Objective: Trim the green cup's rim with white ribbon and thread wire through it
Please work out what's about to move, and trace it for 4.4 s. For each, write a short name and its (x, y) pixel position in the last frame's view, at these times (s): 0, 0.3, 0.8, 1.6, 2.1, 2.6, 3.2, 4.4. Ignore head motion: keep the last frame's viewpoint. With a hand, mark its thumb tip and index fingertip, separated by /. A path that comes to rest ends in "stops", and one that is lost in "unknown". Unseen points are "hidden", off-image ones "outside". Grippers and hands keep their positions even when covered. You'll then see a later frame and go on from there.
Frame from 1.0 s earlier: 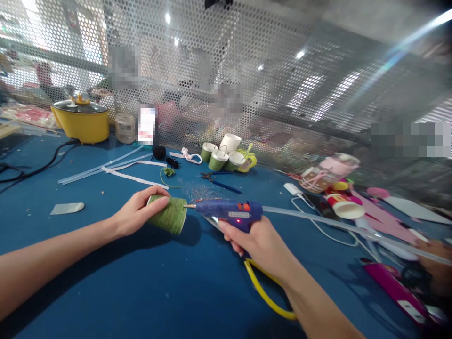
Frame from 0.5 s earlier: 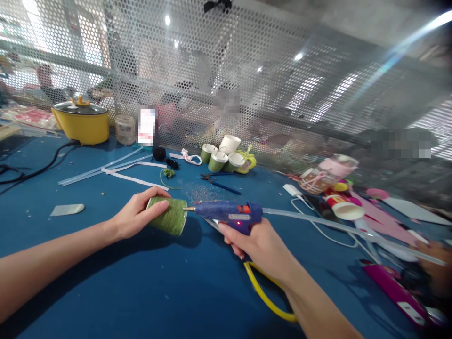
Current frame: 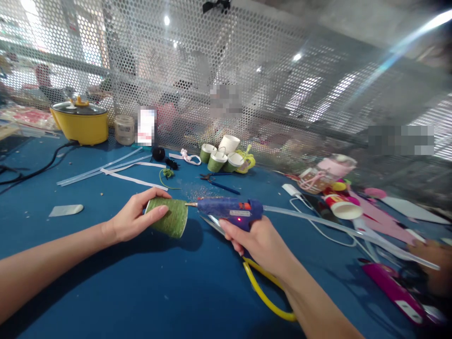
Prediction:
blue hot glue gun: (232, 210) (233, 212) (234, 210) (235, 217) (236, 211) (235, 212) (232, 202) (218, 195)
left hand: (168, 205)/(170, 201) (167, 203)/(169, 200) (167, 210)/(170, 201) (167, 199)/(169, 197) (169, 208)/(170, 200) (168, 206)/(170, 199) (175, 216)/(174, 195) (150, 183)/(149, 189)
right hand: (220, 220)/(233, 244) (220, 222)/(232, 243) (221, 220)/(236, 246) (219, 229)/(231, 245) (222, 221)/(237, 246) (222, 224)/(234, 244) (225, 214)/(229, 220) (222, 195)/(226, 206)

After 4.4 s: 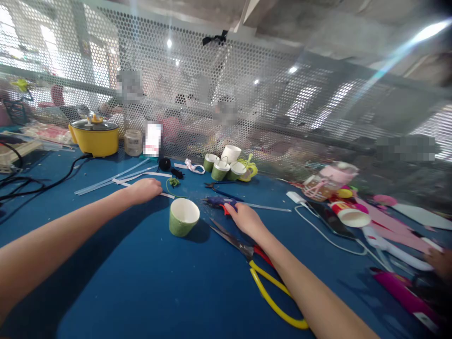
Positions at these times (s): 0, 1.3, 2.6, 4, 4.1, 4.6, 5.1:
white ribbon strip: (143, 188) (180, 219) (172, 224) (125, 242) stops
left hand: (158, 192)/(158, 197) (181, 222)/(180, 220) (169, 222)/(160, 219) (170, 218)/(160, 218) stops
right hand: (227, 203)/(231, 213) (198, 227)/(198, 230) (190, 231)/(191, 236) (189, 228)/(190, 233) (190, 227)/(191, 233) (191, 226)/(193, 232) (191, 227)/(189, 226)

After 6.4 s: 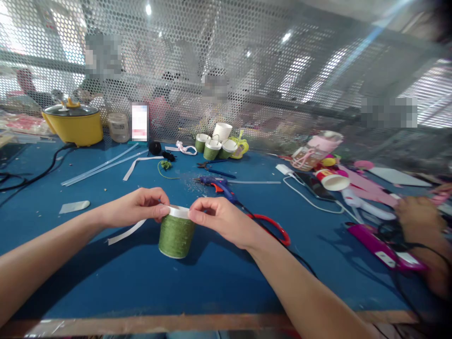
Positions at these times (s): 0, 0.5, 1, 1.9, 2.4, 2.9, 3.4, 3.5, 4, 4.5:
green thread-wrapped paper cup: (177, 233) (179, 234) (182, 236) (183, 238) (190, 238) (188, 242) (184, 243) (183, 243) (183, 248) (182, 248)
white ribbon strip: (172, 212) (176, 215) (178, 218) (176, 216) (177, 214) (175, 216) (171, 217) (170, 218) (169, 220) (169, 221)
left hand: (170, 211)/(166, 214) (174, 214)/(168, 219) (176, 216)/(171, 222) (179, 219)/(176, 220) (178, 218)/(173, 218) (174, 220)/(170, 220) (170, 223)/(166, 222) (170, 223)/(167, 221) (167, 226)/(165, 225) (167, 227)/(164, 226)
right hand: (187, 214)/(190, 221) (183, 216)/(191, 225) (184, 208)/(186, 223) (187, 201)/(184, 223) (208, 196)/(195, 214) (210, 198)/(194, 220) (197, 209)/(192, 218) (192, 214)/(190, 217) (195, 219)/(193, 222) (203, 198)/(188, 214)

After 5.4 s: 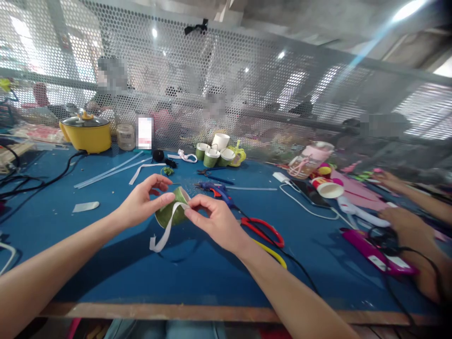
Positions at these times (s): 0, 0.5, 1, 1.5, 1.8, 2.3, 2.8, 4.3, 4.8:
blue hot glue gun: (216, 190) (216, 190) (219, 190) (221, 175) (224, 183) (225, 196) stops
white ribbon strip: (169, 223) (173, 232) (166, 244) (160, 247) (158, 244) (158, 238) (157, 240) (156, 245) (156, 241)
left hand: (174, 194)/(172, 186) (183, 216)/(178, 193) (183, 220)/(177, 198) (180, 222)/(177, 197) (176, 219)/(175, 194) (175, 213)/(172, 196) (175, 214)/(171, 196) (177, 223)/(177, 198) (175, 216)/(173, 195)
right hand: (186, 210)/(185, 213) (190, 207)/(186, 201) (223, 195)/(228, 196) (223, 190)/(222, 188) (220, 191)/(221, 198) (217, 208)/(214, 208) (214, 211)/(212, 212) (213, 204)/(210, 203) (214, 208)/(210, 206)

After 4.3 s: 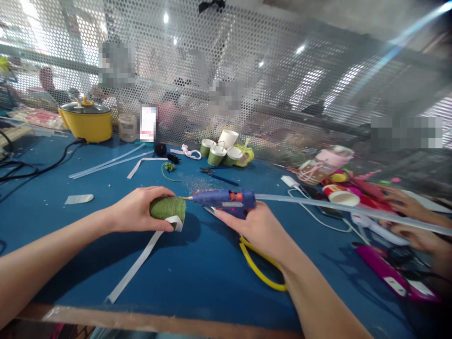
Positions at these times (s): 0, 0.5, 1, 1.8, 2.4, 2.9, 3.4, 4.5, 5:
green thread-wrapped paper cup: (169, 211) (166, 206) (167, 202) (170, 204) (174, 207) (180, 211) (178, 214) (164, 236) (160, 251)
blue hot glue gun: (227, 201) (227, 204) (233, 185) (220, 198) stops
white ribbon strip: (148, 250) (150, 245) (156, 242) (169, 242) (156, 250) (166, 210) (176, 211) (168, 220) (168, 227)
left hand: (174, 227)/(176, 198) (172, 219)/(172, 194) (173, 211)/(170, 192) (181, 214)/(174, 194) (180, 222)/(174, 190) (173, 211)/(178, 207) (171, 207)/(168, 212) (167, 207)/(159, 212) (164, 215)/(161, 218)
right hand: (217, 209)/(212, 206) (217, 213)/(212, 211) (225, 190)/(230, 202) (191, 215)/(186, 202) (187, 209)/(185, 210) (187, 213)/(187, 219) (186, 217)/(187, 223) (182, 236)/(181, 240) (182, 248)/(182, 252)

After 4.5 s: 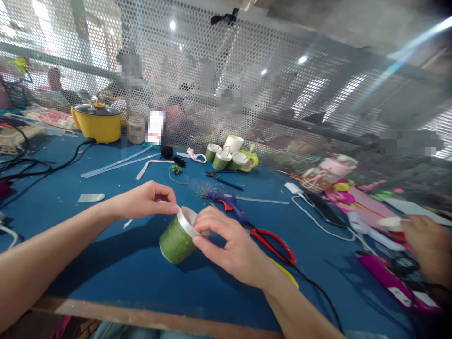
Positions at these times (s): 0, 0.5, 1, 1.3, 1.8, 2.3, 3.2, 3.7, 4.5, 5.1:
green thread-wrapped paper cup: (179, 236) (177, 251) (179, 240) (181, 239) (181, 231) (184, 231) (187, 234) (189, 223) (189, 229) (190, 231)
white ribbon strip: (183, 221) (184, 228) (188, 216) (190, 215) (189, 210) (180, 210) (182, 212) (194, 200) (194, 205) (191, 209)
left hand: (181, 209)/(173, 213) (181, 217)/(175, 219) (183, 205)/(194, 227) (185, 205)/(193, 225) (189, 206)/(193, 218) (194, 214)/(192, 214) (199, 233)/(193, 211) (189, 205)/(200, 211) (191, 210)/(197, 213) (197, 228)/(193, 198)
right hand: (197, 237)/(197, 241) (200, 248)/(199, 252) (204, 241)/(200, 239) (206, 235)/(198, 235) (198, 221)/(199, 230) (196, 216)/(200, 228) (200, 212)/(200, 225) (222, 206)/(206, 218) (208, 213)/(212, 227) (202, 212)/(203, 222)

